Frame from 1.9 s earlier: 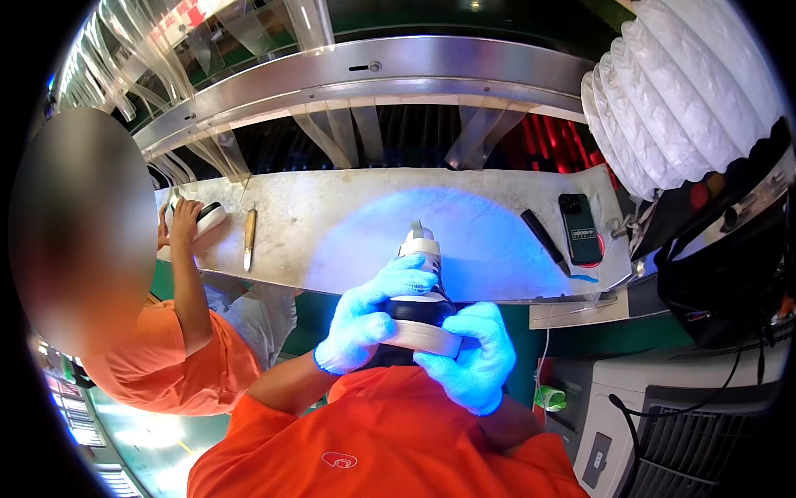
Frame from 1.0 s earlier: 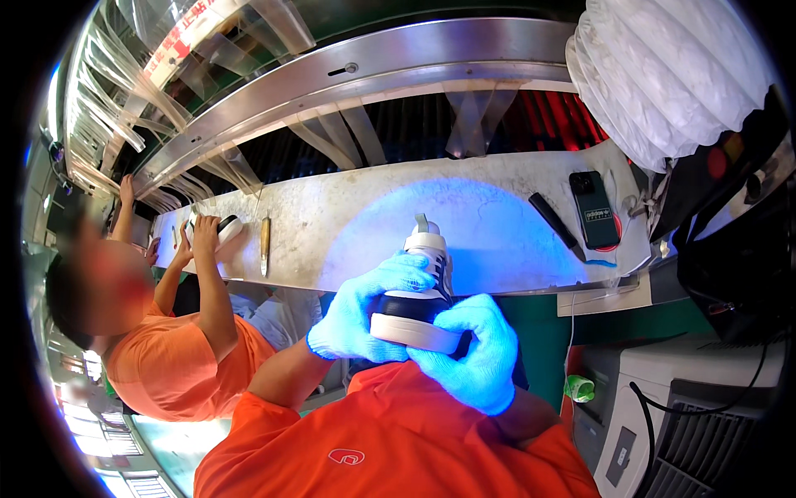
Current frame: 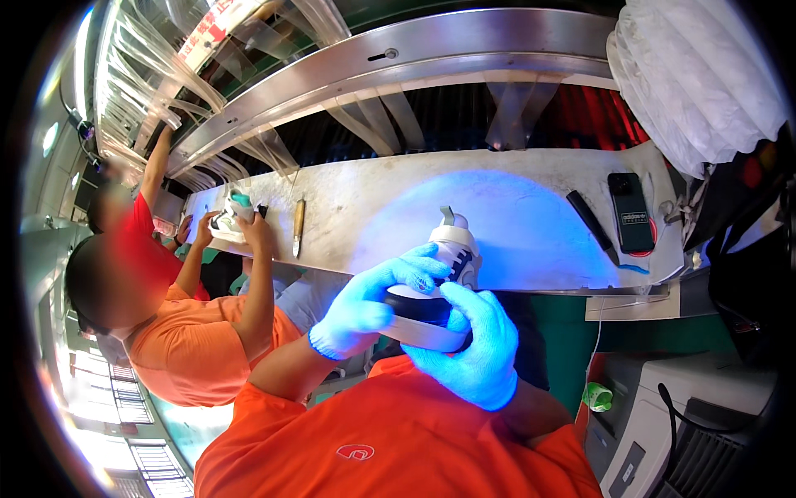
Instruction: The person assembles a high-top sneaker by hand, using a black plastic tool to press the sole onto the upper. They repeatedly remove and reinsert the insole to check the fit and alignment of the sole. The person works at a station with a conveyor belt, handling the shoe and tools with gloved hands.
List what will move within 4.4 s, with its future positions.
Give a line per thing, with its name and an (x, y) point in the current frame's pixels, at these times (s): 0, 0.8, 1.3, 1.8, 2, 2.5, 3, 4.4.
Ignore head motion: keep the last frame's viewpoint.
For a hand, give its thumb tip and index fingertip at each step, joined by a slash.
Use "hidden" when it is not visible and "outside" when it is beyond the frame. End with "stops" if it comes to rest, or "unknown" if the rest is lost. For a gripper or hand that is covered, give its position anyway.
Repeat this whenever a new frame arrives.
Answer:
black and white high-top sneaker: (438, 286) (440, 274) (430, 273) (428, 271) (430, 268) (425, 263) (416, 256) (410, 258)
left hand: (375, 319)/(427, 283) (394, 328)/(426, 279) (391, 316)/(410, 283) (397, 301)/(410, 273) (397, 296)/(410, 267) (388, 296)/(399, 269) (399, 292)/(395, 261) (390, 302)/(378, 256)
right hand: (407, 334)/(443, 287) (403, 321)/(439, 269) (387, 326)/(423, 279) (383, 324)/(421, 261) (388, 324)/(422, 257) (385, 318)/(423, 256) (371, 310)/(407, 251) (392, 305)/(418, 250)

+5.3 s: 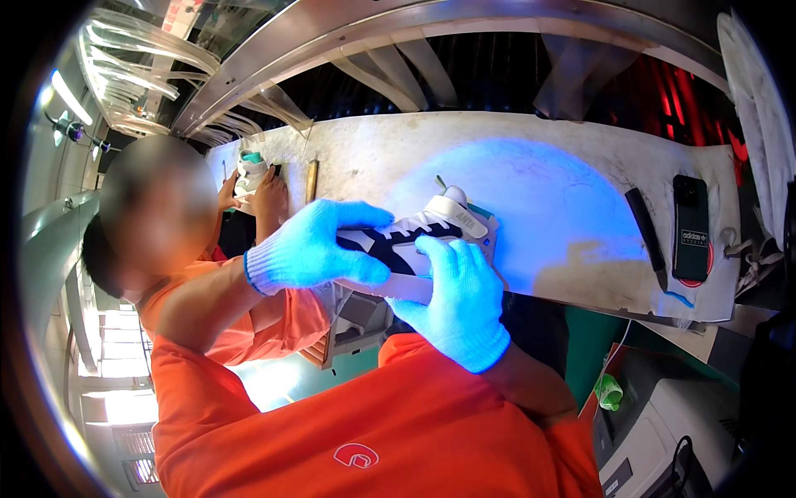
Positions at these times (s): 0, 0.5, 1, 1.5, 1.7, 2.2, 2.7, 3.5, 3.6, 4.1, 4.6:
black and white high-top sneaker: (417, 250) (420, 245) (459, 280) (519, 300) (515, 320) (440, 322) (456, 325) (458, 262) (459, 262) (458, 277) (458, 278)
black-handled blade tool: (648, 237) (648, 237) (648, 237) (648, 237) (648, 237) (648, 237) (648, 237) (648, 237) (648, 237) (625, 255) (555, 255)
left hand: (378, 279)/(388, 224) (416, 272)/(381, 237) (442, 353)/(440, 239) (486, 382)/(479, 327) (488, 367)/(468, 336) (446, 380)/(422, 335) (461, 391)/(434, 350) (485, 313)/(492, 255) (485, 314)/(493, 258) (494, 316)/(494, 279) (497, 315)/(496, 278)
right hand: (399, 293)/(421, 241) (396, 287)/(416, 242) (461, 327)/(519, 257) (503, 360)/(551, 299) (473, 410)/(528, 325) (407, 390)/(418, 336) (440, 388)/(458, 372) (550, 314)/(556, 258) (592, 245)/(618, 207) (611, 203)/(621, 201) (563, 172)/(567, 165)

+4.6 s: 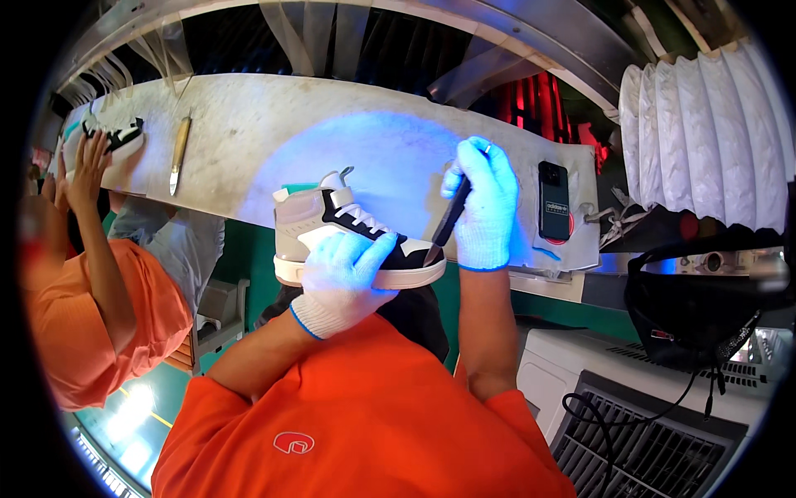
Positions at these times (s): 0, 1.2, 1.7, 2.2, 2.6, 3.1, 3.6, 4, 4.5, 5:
black-handled blade tool: (451, 214) (451, 212) (492, 204) stops
left hand: (390, 276)/(395, 238) (384, 277)/(388, 234) (388, 277)/(393, 239) (385, 284)/(395, 245) (378, 281)/(392, 252) (382, 282)/(385, 250) (383, 287)/(377, 253) (383, 286)/(381, 253) (384, 283)/(381, 250) (372, 289)/(371, 251)
right hand: (465, 146)/(467, 141) (472, 146)/(461, 160) (473, 219)/(512, 188) (375, 286)/(443, 235) (374, 289)/(438, 241) (386, 279)/(420, 241) (395, 280)/(412, 241) (408, 282)/(414, 238) (418, 273)/(407, 243) (447, 269)/(412, 236)

